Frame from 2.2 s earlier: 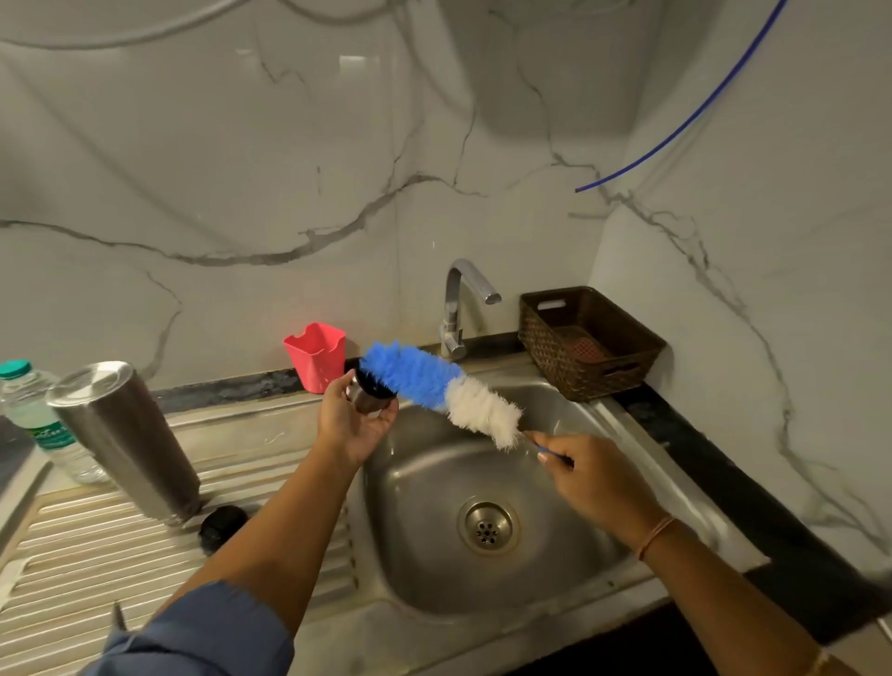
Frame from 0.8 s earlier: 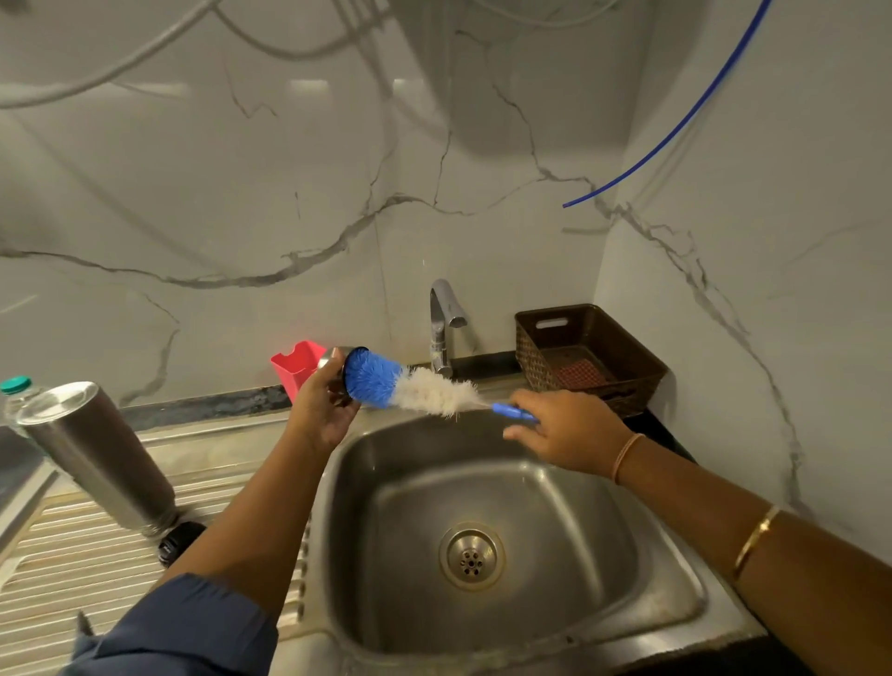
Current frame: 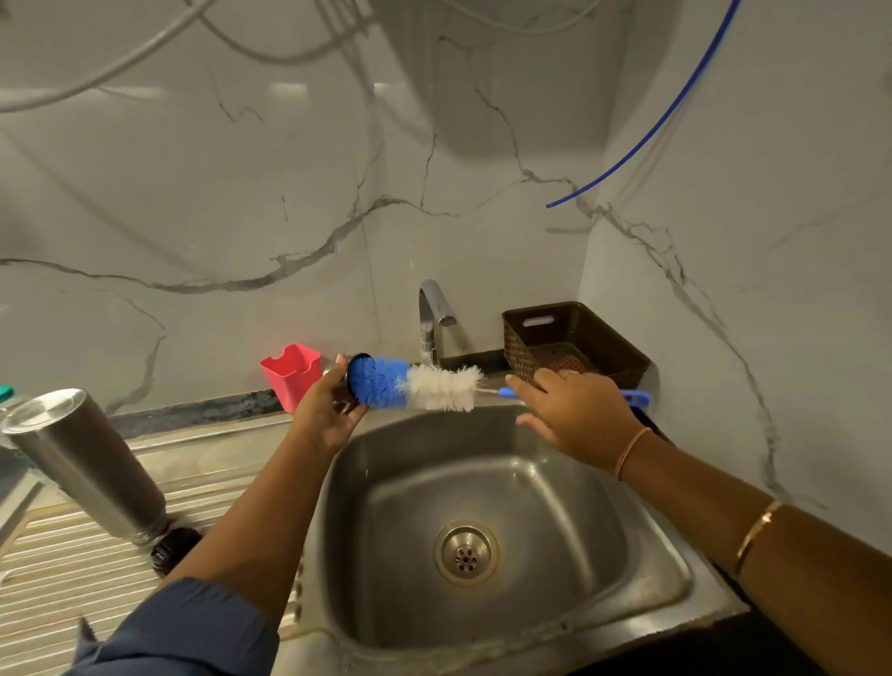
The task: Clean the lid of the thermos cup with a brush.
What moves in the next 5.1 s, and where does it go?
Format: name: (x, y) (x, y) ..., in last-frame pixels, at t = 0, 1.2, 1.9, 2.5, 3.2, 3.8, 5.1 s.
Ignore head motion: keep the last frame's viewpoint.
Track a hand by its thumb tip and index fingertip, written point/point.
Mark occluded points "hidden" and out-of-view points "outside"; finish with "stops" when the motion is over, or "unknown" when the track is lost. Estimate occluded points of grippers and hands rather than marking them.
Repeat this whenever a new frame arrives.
blue and white bottle brush: (443, 389) (482, 391) (453, 394) (457, 389) (433, 401) (453, 416) (469, 413)
steel cup-shaped thermos lid: (348, 381) (354, 407) (379, 380) (370, 369) (398, 413) (365, 393) (396, 423)
left hand: (350, 359)/(353, 370) (339, 378)/(350, 391) (371, 371)/(369, 381) (350, 376)/(381, 369) (388, 398)/(399, 392) (351, 392)/(368, 392) (389, 414)/(392, 417)
right hand: (530, 415)/(527, 396) (547, 412)/(576, 439) (514, 426)/(508, 415) (511, 429)/(498, 445) (504, 440)/(495, 434) (504, 458)/(514, 494) (516, 446)/(537, 475)

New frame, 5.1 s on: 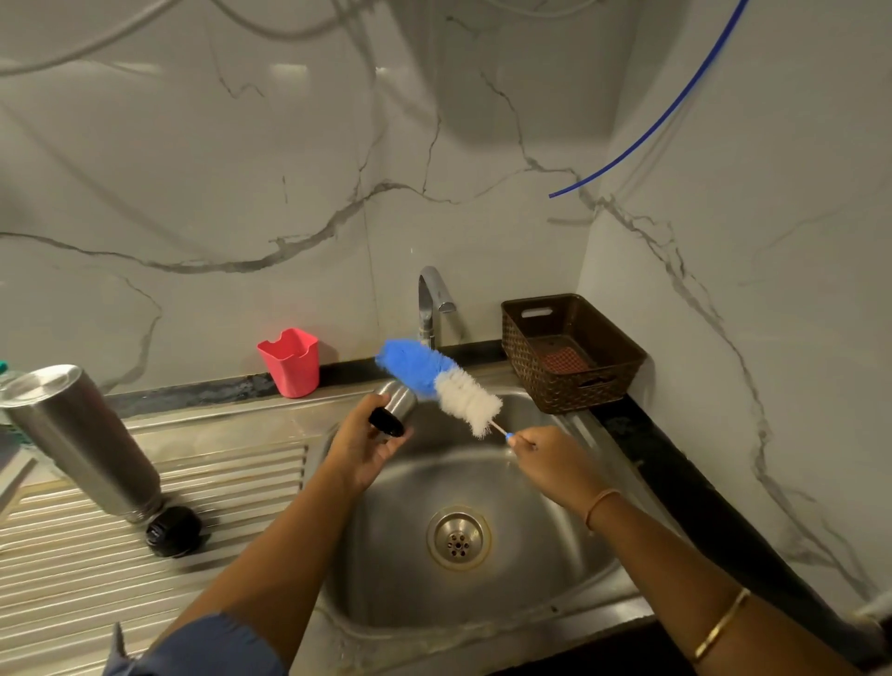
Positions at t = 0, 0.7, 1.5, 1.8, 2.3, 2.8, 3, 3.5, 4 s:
blue and white bottle brush: (467, 399) (483, 432) (430, 443) (414, 446) (381, 372) (324, 319) (309, 317) (280, 311) (289, 306)
steel cup-shaped thermos lid: (393, 408) (385, 434) (268, 471) (258, 478) (226, 487) (234, 486) stops
left hand: (386, 398)/(389, 402) (408, 445)/(372, 413) (275, 478)/(255, 464) (252, 487)/(246, 463) (270, 484)/(272, 433) (275, 550)/(287, 515) (282, 535)/(291, 511) (284, 526)/(292, 501) (280, 532)/(290, 501)
right hand: (512, 433)/(532, 461) (528, 467)/(536, 499) (461, 488)/(471, 520) (440, 492)/(446, 523) (410, 423)/(412, 415) (361, 307)/(365, 310) (348, 271)/(352, 277) (291, 247)/(295, 254) (293, 257)/(272, 249)

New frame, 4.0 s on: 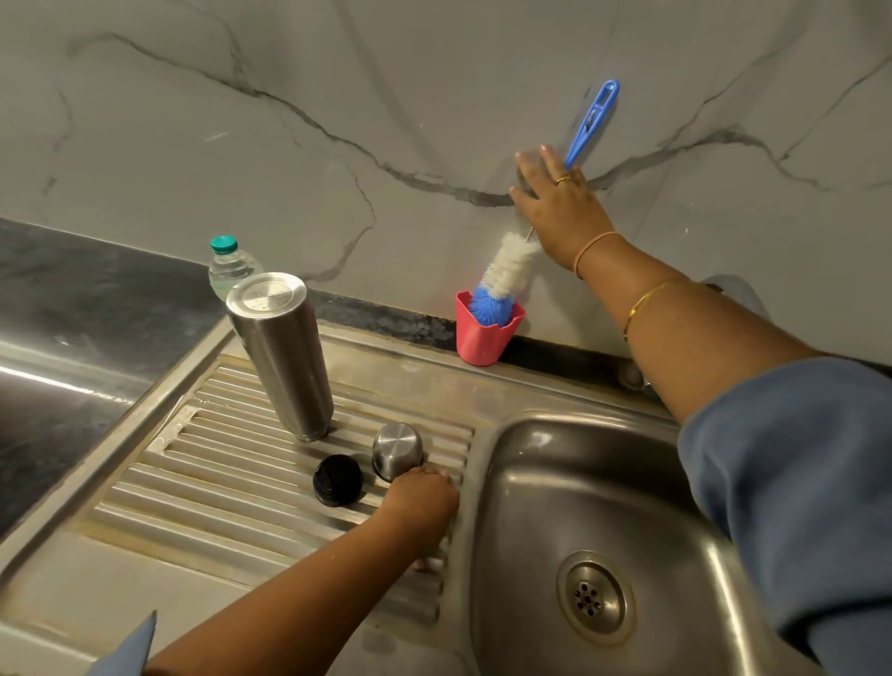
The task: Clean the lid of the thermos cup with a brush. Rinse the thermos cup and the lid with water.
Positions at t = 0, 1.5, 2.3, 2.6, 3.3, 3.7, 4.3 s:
stainless steel thermos body: (284, 357) (284, 357) (209, 408) (304, 497) (627, 514) (690, 463) (721, 477)
left hand: (430, 523)/(445, 488) (275, 441)/(244, 391) (246, 450)/(196, 408) (348, 555)/(293, 509) (652, 502)/(654, 515) (652, 466)/(660, 515) (678, 361)/(661, 367)
right hand: (549, 206)/(525, 188) (523, 523)/(513, 489) (478, 511)/(475, 476) (430, 567)/(431, 512) (756, 518)/(738, 515) (710, 425)/(735, 409) (696, 418)/(717, 399)

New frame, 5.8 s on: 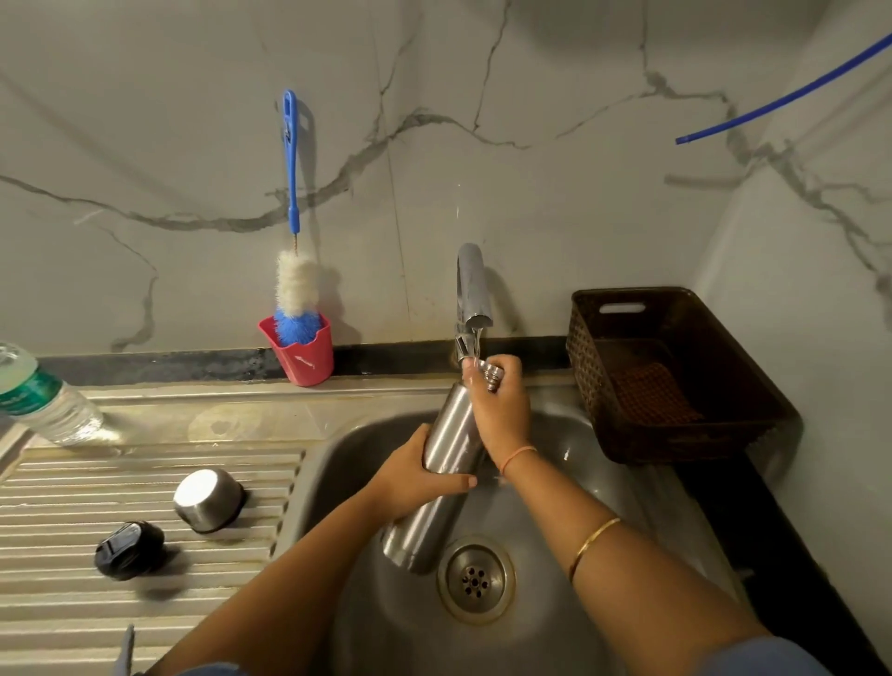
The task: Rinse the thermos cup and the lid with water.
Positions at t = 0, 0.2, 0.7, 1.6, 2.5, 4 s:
stainless steel thermos body: (443, 467) (434, 503) (446, 427) (505, 445) (477, 444) (440, 454)
left hand: (482, 484)/(456, 436) (466, 494)/(461, 470) (448, 443)/(472, 389) (533, 382)/(486, 352) (509, 350)/(476, 339) (418, 478)/(449, 504)
right hand: (466, 364)/(477, 366) (439, 403)/(434, 403) (507, 423)/(498, 439) (535, 469)/(498, 493) (443, 398)/(471, 362) (448, 353)/(455, 368)

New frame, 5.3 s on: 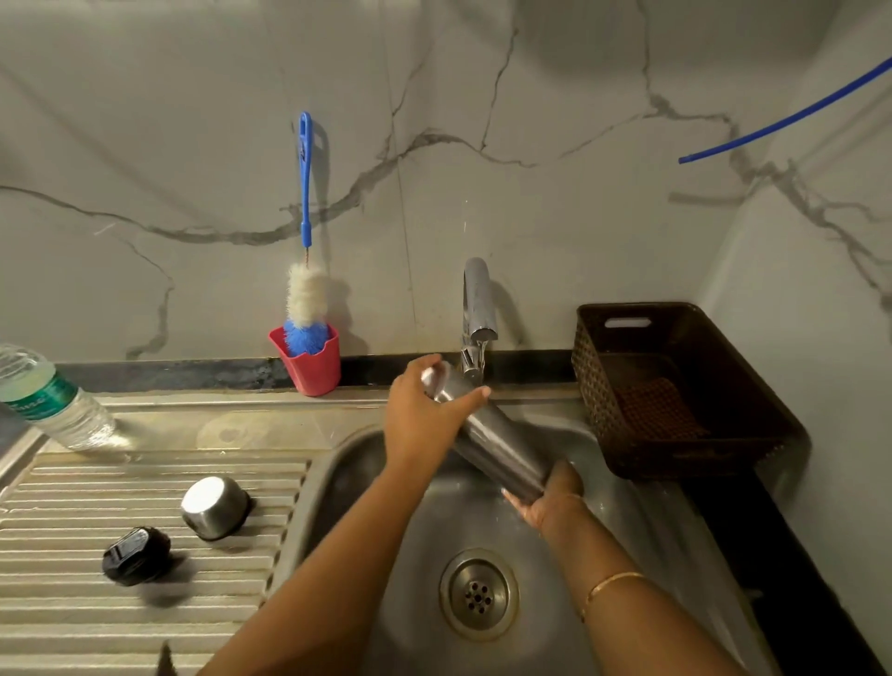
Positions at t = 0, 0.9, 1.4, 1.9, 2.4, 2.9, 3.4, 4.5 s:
stainless steel thermos body: (488, 435) (478, 435) (468, 396) (435, 403) (242, 511) outside outside (24, 450)
left hand: (487, 389)/(440, 352) (508, 409)/(468, 343) (402, 551)/(377, 454) (319, 602)/(322, 529) (139, 648)/(165, 558) outside outside (82, 598)/outside
right hand: (548, 458)/(533, 461) (437, 474)/(478, 420) (413, 473)/(466, 400) (357, 474)/(431, 409) (191, 596)/(258, 533) outside (190, 562)/(187, 563) (307, 542)/(303, 544)

